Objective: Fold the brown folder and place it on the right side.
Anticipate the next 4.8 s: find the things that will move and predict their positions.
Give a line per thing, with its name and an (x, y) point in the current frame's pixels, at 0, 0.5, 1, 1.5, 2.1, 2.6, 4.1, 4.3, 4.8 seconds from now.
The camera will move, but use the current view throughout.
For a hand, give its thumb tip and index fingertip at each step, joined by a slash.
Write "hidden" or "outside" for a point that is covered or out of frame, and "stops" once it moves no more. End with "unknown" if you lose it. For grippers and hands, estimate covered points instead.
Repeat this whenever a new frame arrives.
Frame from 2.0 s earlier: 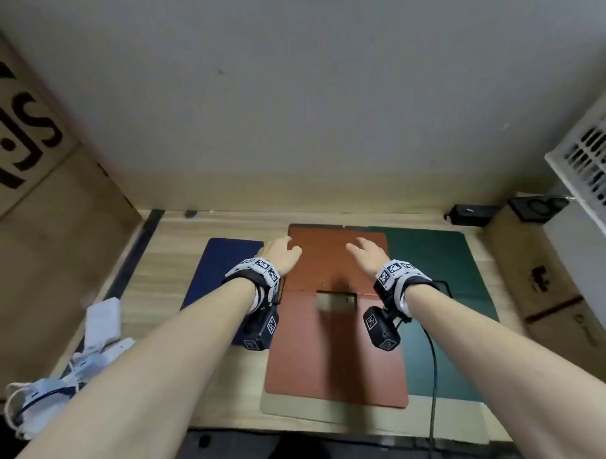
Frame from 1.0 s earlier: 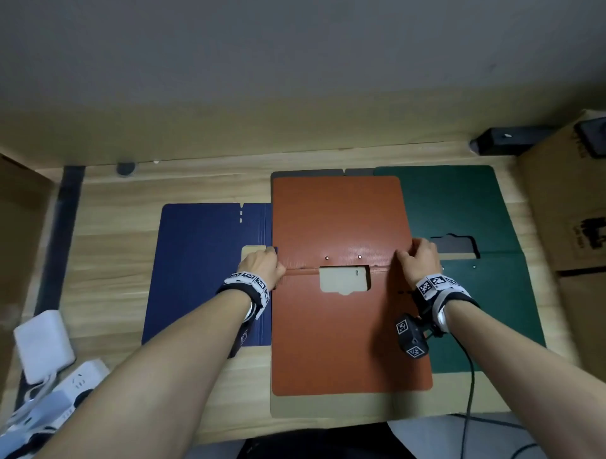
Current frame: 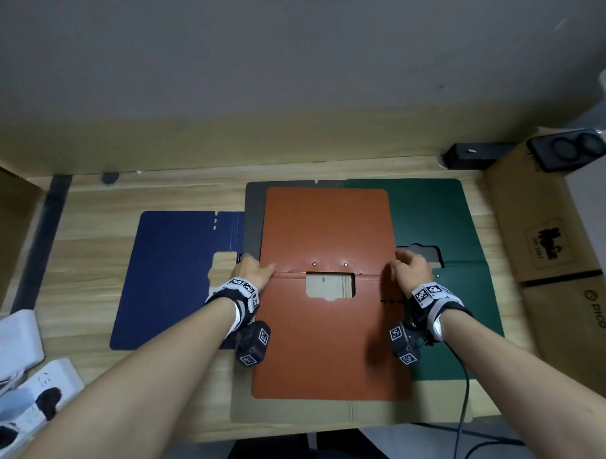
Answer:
brown folder: (330, 292) (312, 284) (289, 210) (338, 230) (301, 253) (302, 251) (357, 247) (365, 246) (354, 253)
left hand: (275, 265)/(259, 270) (257, 242)/(250, 234) (264, 133)/(268, 117) (304, 200)/(319, 194) (294, 314)/(310, 284) (258, 285)/(262, 267) (368, 230)/(344, 244) (373, 238)/(363, 252) (314, 294)/(308, 278)
right hand: (392, 261)/(395, 253) (376, 233)/(378, 221) (355, 137)/(331, 77) (393, 197)/(387, 192) (367, 319)/(355, 283) (327, 278)/(325, 250) (394, 255)/(387, 248) (412, 251)/(398, 265) (401, 282)/(411, 264)

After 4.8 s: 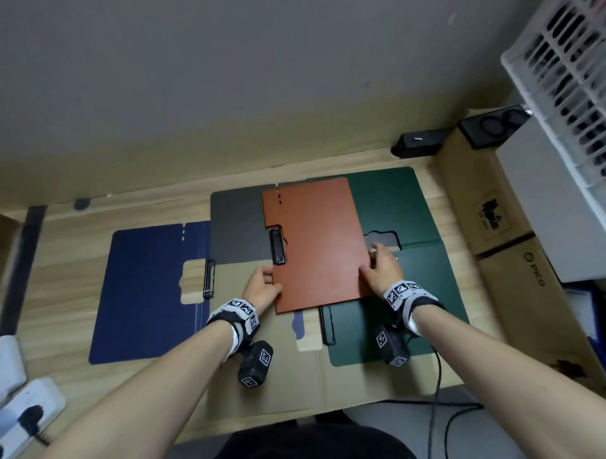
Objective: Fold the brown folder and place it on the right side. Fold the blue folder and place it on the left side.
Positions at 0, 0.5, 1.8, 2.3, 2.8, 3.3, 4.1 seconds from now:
brown folder: (317, 246) (337, 250) stops
blue folder: (151, 292) (151, 292) (144, 283) (144, 284) (133, 277) (148, 284) (113, 290)
left hand: (279, 289)/(273, 274) (303, 291)/(300, 285) (195, 282)/(198, 281) (211, 272)/(201, 282) (196, 271)/(183, 284) (115, 293)/(110, 290) (55, 310)/(40, 319)
right hand: (360, 267)/(370, 250) (376, 270)/(388, 265) (263, 284)/(268, 248) (250, 294)/(260, 253) (250, 292)/(261, 251) (201, 310)/(199, 277) (177, 314)/(175, 281)

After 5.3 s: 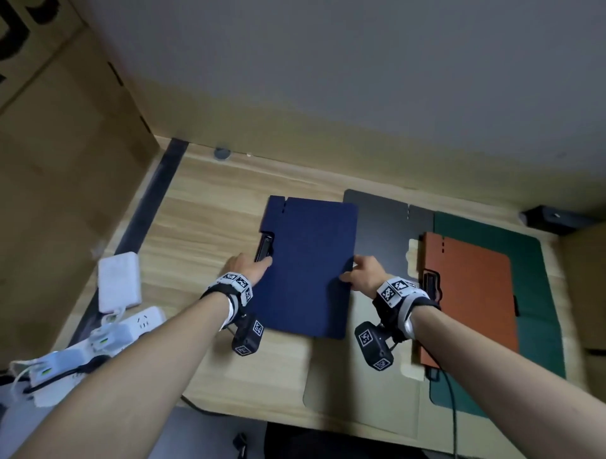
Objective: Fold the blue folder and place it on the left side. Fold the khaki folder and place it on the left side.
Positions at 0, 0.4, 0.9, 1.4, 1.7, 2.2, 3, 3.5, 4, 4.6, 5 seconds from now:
blue folder: (305, 265) (297, 250) (366, 219) (459, 288) (466, 307) (459, 306) (340, 262) (284, 230) (280, 226) stops
left hand: (273, 258)/(257, 279) (256, 234)/(243, 237) (326, 207)/(319, 211) (434, 281)/(414, 279) (441, 306)/(424, 301) (433, 310)/(420, 300) (301, 267)/(294, 259) (243, 237)/(249, 230) (246, 218)/(242, 231) (303, 230)/(299, 216) (399, 302)/(400, 306)
right hand: (341, 282)/(341, 275) (321, 278)/(330, 267) (391, 235)/(397, 234) (500, 288)/(506, 284) (504, 305)/(512, 306) (499, 305)/(508, 300) (378, 264)/(383, 256) (323, 226)/(324, 228) (320, 222)/(316, 224) (400, 260)/(397, 255) (480, 310)/(474, 298)

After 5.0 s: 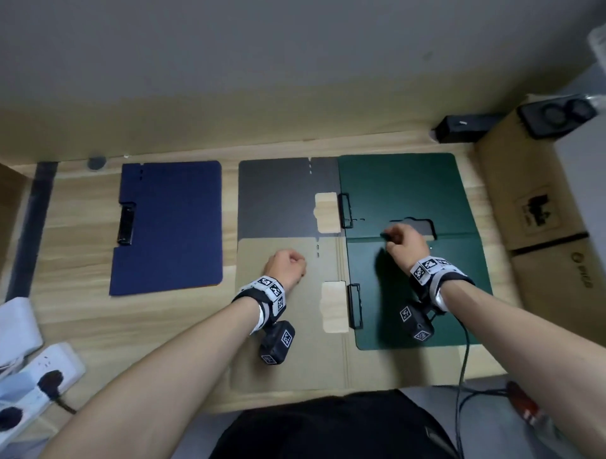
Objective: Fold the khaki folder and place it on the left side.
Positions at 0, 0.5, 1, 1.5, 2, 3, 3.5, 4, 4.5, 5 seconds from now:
khaki folder: (308, 322) (302, 302) (298, 305) (313, 323) (305, 322) (247, 320) (232, 328) (276, 314) (291, 298) (264, 271)
left hand: (303, 264)/(307, 268) (368, 300)/(344, 298) (349, 307)/(342, 313) (312, 306)/(302, 312) (240, 327)/(219, 313) (139, 319)/(133, 317) (142, 325)/(149, 315) (239, 298)/(246, 298) (242, 304)/(239, 304) (212, 263)/(215, 265)
right hand: (390, 247)/(385, 236) (376, 257)/(393, 240) (376, 261)/(394, 241) (369, 288)/(384, 254) (358, 315)/(351, 285) (306, 332)/(304, 292) (275, 317)/(279, 290) (334, 288)/(317, 282) (330, 288)/(336, 288) (298, 260)/(313, 259)

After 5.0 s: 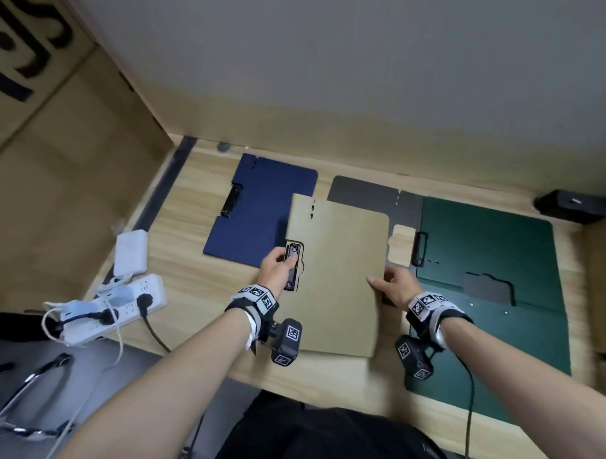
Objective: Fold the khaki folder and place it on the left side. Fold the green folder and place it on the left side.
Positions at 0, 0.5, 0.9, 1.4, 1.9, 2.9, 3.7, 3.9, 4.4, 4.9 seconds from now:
khaki folder: (333, 276) (283, 221) (261, 206) stops
green folder: (488, 301) (488, 301) (488, 301) (488, 301) (488, 301) (479, 308) (472, 300) (446, 287) (383, 280) (380, 281)
left hand: (294, 254)/(296, 257) (255, 216)/(254, 201) (232, 194)/(233, 192) (233, 197)/(228, 194) (264, 198)/(261, 182) (430, 251)/(407, 255) (391, 248)/(393, 221) (343, 249)/(362, 197) (277, 298)/(294, 262) (283, 296)/(288, 288)
right hand: (365, 279)/(378, 283) (324, 222)/(337, 226) (294, 214)/(310, 212) (289, 220)/(313, 213) (349, 232)/(361, 224) (444, 270)/(463, 281) (432, 280)/(453, 281) (406, 289)/(427, 281) (359, 301)/(363, 279) (381, 351)/(393, 306)

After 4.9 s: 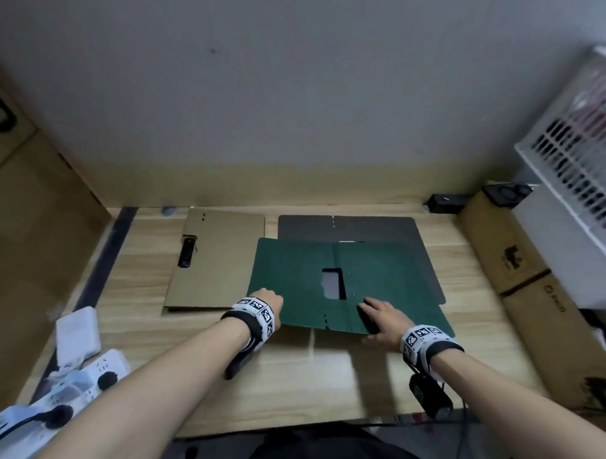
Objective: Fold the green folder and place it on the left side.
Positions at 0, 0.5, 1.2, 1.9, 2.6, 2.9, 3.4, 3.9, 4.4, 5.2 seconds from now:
green folder: (343, 286) (335, 250) (348, 201) (329, 298) (326, 306) (326, 305) (325, 306) (371, 301) (375, 300) (323, 287)
left hand: (267, 318)/(268, 312) (277, 240)/(269, 244) (282, 159)/(263, 175) (240, 269)/(222, 264) (244, 318)/(234, 316) (245, 322)/(235, 318) (247, 316)/(235, 315) (342, 249)/(340, 284) (345, 313)/(345, 318) (292, 294)/(285, 298)
right hand: (363, 339)/(360, 300) (378, 234)/(372, 230) (370, 155)/(371, 156) (326, 239)/(329, 236) (348, 280)/(340, 265) (361, 314)/(350, 298) (363, 328)/(348, 306) (384, 262)/(378, 273) (411, 273)/(410, 274) (353, 281)/(361, 278)

